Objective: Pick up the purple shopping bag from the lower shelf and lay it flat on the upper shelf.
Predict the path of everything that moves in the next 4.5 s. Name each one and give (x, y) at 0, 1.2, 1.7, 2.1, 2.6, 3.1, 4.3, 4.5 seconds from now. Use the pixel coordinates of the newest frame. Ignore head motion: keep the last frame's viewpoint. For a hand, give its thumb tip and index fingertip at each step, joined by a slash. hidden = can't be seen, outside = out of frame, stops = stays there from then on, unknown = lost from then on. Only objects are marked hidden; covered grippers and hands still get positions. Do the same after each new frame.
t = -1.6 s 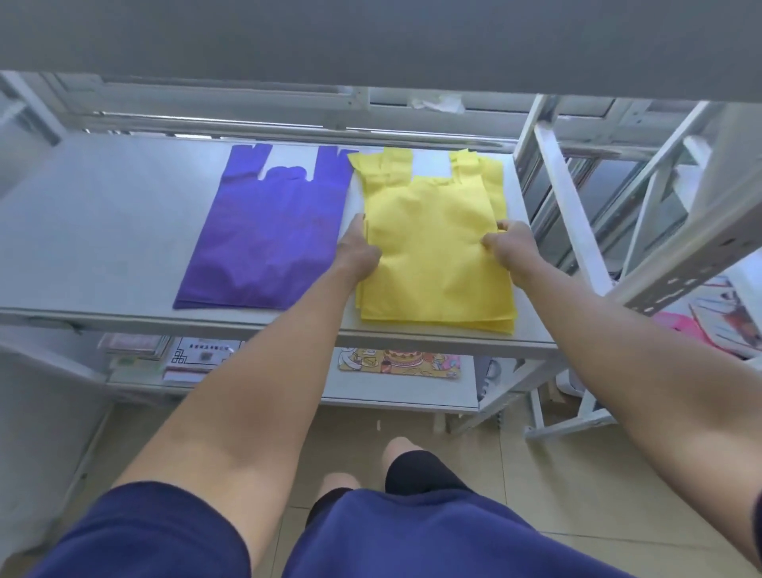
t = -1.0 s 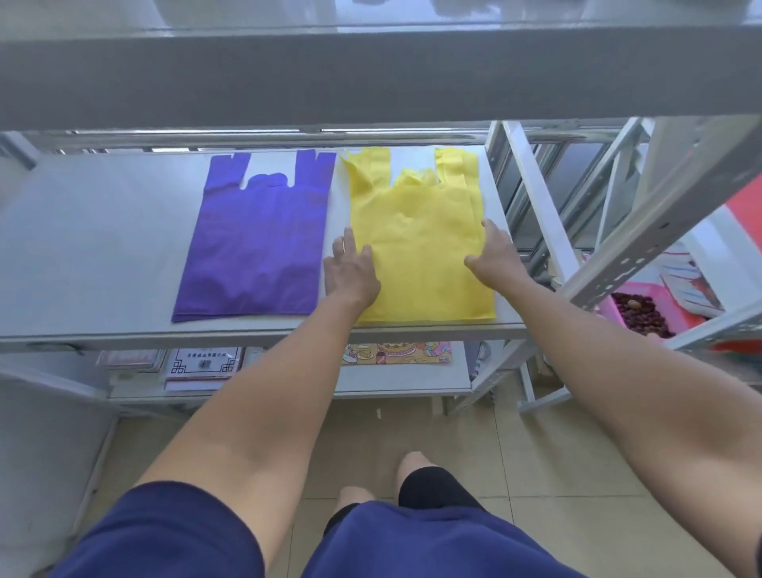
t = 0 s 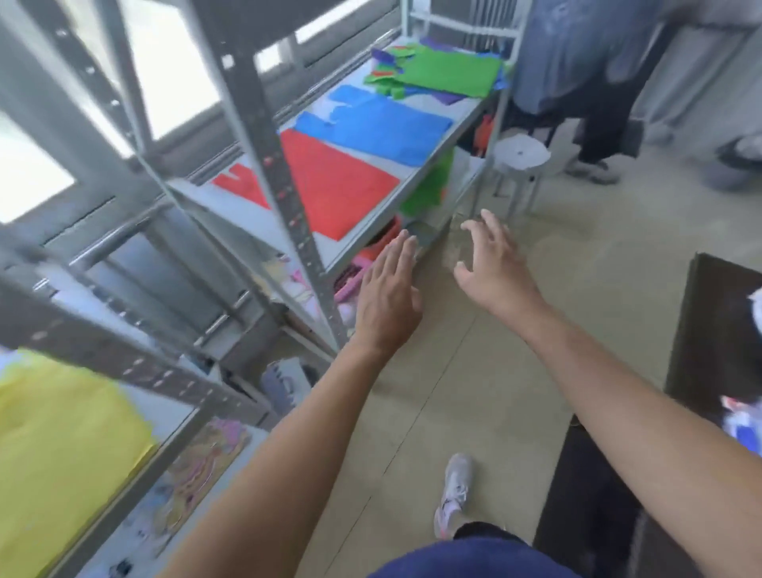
purple shopping bag: (435, 94) (435, 94) (435, 94) (435, 94) (435, 94) (435, 94) (463, 90) (459, 95)
green shopping bag: (450, 71) (450, 71) (450, 71) (446, 76) (446, 76) (449, 68) (435, 84) (431, 88)
left hand: (403, 297)/(406, 243) (478, 99)/(468, 82) (477, 98)/(472, 86) (483, 99)/(475, 84) (473, 94)/(462, 91) (478, 70)/(483, 71) (446, 76)/(438, 85) (439, 77)/(431, 88)
right hand: (461, 264)/(468, 227) (538, 57)/(533, 46) (501, 60)/(490, 54) (489, 84)/(473, 78) (496, 81)/(477, 78) (495, 83)/(478, 78) (478, 53)/(470, 58) (470, 57)/(467, 53)

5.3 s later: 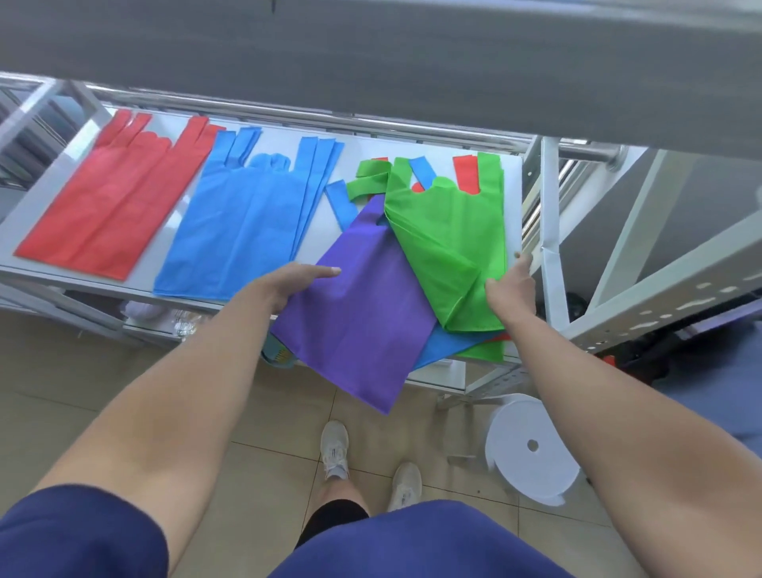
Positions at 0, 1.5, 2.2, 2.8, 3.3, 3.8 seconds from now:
purple shopping bag: (363, 304) outside outside outside outside outside
left hand: (343, 274)/(339, 291) outside outside outside outside outside
right hand: (499, 284)/(515, 256) outside outside outside outside outside

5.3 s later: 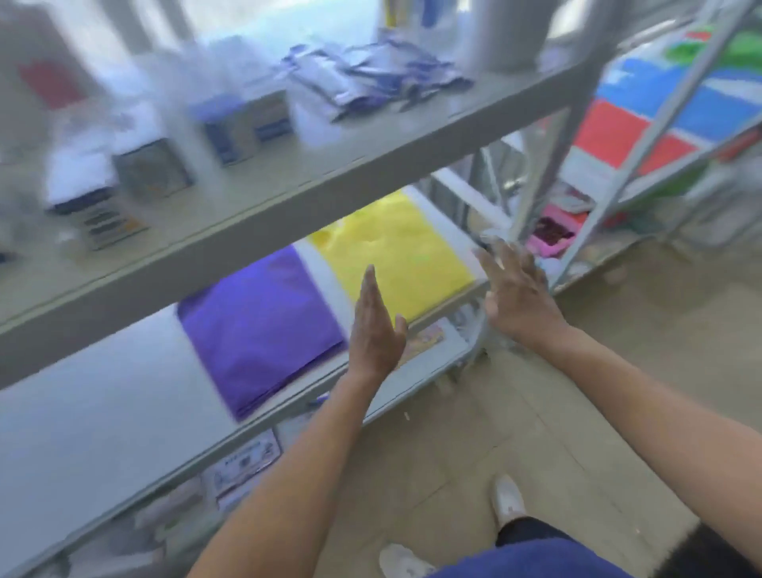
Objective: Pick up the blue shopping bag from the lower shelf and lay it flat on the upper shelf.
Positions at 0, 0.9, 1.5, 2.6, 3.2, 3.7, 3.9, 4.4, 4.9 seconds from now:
blue shopping bag: hidden (737, 78) (737, 78) (737, 78) (737, 78) (737, 78) (761, 91) (760, 89) outside
green shopping bag: (720, 50) (720, 50) (720, 50) (722, 85) (735, 75) (725, 73) (732, 68) (745, 66) outside
left hand: (399, 319)/(368, 268) outside outside outside outside outside outside outside outside
right hand: (500, 300)/(481, 252) outside outside outside outside outside outside outside outside

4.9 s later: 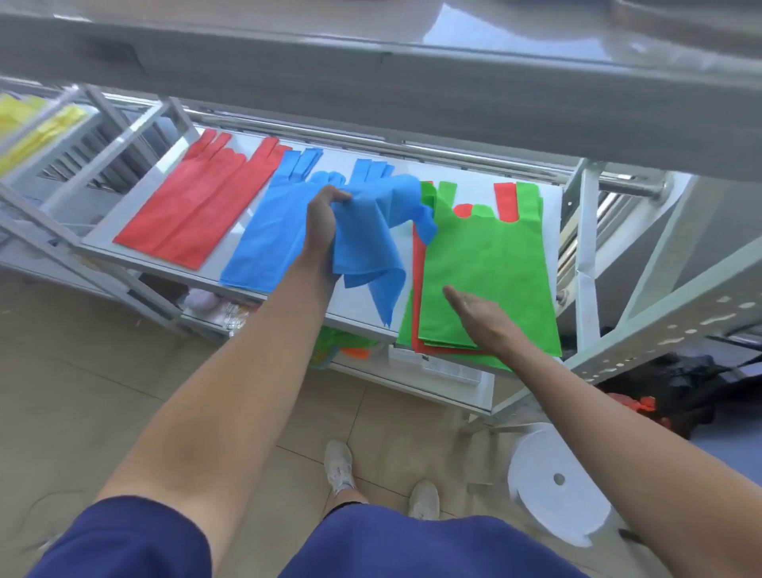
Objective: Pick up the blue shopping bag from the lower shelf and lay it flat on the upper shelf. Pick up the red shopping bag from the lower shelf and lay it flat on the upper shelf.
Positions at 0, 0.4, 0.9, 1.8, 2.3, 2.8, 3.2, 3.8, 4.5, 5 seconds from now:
blue shopping bag: (375, 232) (341, 259) (314, 211) (315, 234) (306, 224) stops
red shopping bag: (418, 286) (418, 286) (418, 286) (418, 286) (418, 286) (418, 286) (423, 309) (453, 306) (325, 171) (336, 210)
green shopping bag: (486, 277) (485, 277) (485, 277) (485, 277) (485, 277) (484, 273) (485, 272) (492, 258) (464, 283) (486, 263)
left hand: (352, 201)/(358, 208) (283, 244)/(296, 251) (240, 178)/(252, 175) (268, 235)/(261, 214) (368, 259)/(373, 237) (412, 322)/(416, 319) (402, 331)/(422, 324) (445, 287)/(439, 290) (291, 152)/(304, 141) (288, 179)/(308, 164)
right hand: (445, 286)/(447, 297) (378, 256)/(370, 258) (354, 185)/(349, 179) (352, 245)/(368, 230) (461, 274)/(462, 253) (445, 350)/(451, 306) (465, 336)/(459, 317) (506, 285)/(508, 283) (488, 350)/(452, 329) (405, 226)/(364, 258)

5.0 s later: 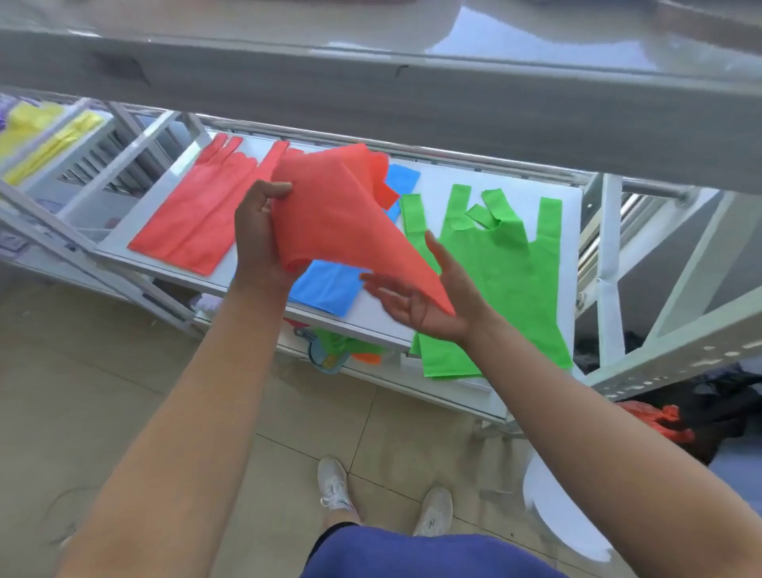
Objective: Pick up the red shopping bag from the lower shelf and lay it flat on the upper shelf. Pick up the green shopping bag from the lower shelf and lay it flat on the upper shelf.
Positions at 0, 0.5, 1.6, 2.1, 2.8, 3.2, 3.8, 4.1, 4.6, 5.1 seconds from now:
red shopping bag: (345, 220) (309, 334) (191, 188) (227, 216) (216, 214) (215, 204) stops
green shopping bag: (500, 292) (500, 292) (500, 292) (500, 292) (500, 292) (500, 292) (500, 292) (500, 292) (481, 296) (476, 307)
left hand: (297, 191)/(317, 175) (214, 302)/(234, 297) (85, 139)/(94, 129) (154, 217)/(153, 206) (129, 211)/(134, 202) (149, 224)/(154, 207) (307, 321)/(312, 300) (382, 344)/(387, 322) (429, 267)/(403, 247) (428, 260)/(423, 253)
right hand: (417, 236)/(375, 269) (324, 300)/(310, 288) (183, 166)/(176, 152) (232, 205)/(237, 199) (217, 189)/(243, 177) (202, 188)/(233, 180) (404, 320)/(431, 305) (477, 319)/(499, 293) (514, 275)/(538, 259) (492, 264)/(524, 256)

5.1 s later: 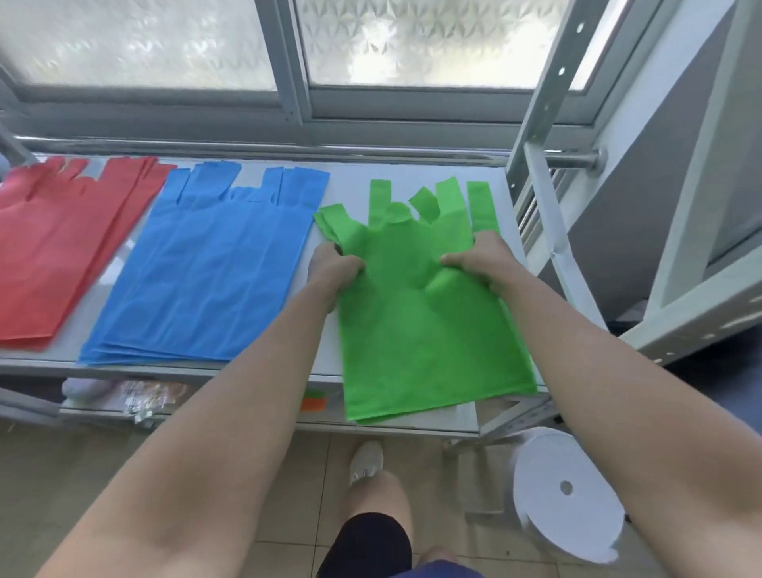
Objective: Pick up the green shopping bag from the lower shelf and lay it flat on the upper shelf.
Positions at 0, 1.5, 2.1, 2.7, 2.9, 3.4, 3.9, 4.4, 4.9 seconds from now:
green shopping bag: (426, 316) (433, 299) (440, 306) (437, 303) (437, 298) (439, 295) (442, 297) (442, 296) (412, 295)
left hand: (362, 269)/(354, 261) (385, 212)/(389, 184) (368, 224)/(361, 185) (363, 236)/(354, 209) (359, 299)/(353, 267) (366, 338)/(351, 292) (385, 352)/(383, 307) (392, 340)/(372, 331) (360, 334)/(350, 336)
right hand: (439, 259)/(470, 245) (500, 191)/(502, 183) (498, 212)/(496, 202) (499, 246)/(511, 226) (511, 305)/(526, 285) (523, 336)/(527, 313) (518, 367)/(533, 328) (494, 355)/(521, 350) (494, 336)/(496, 327)

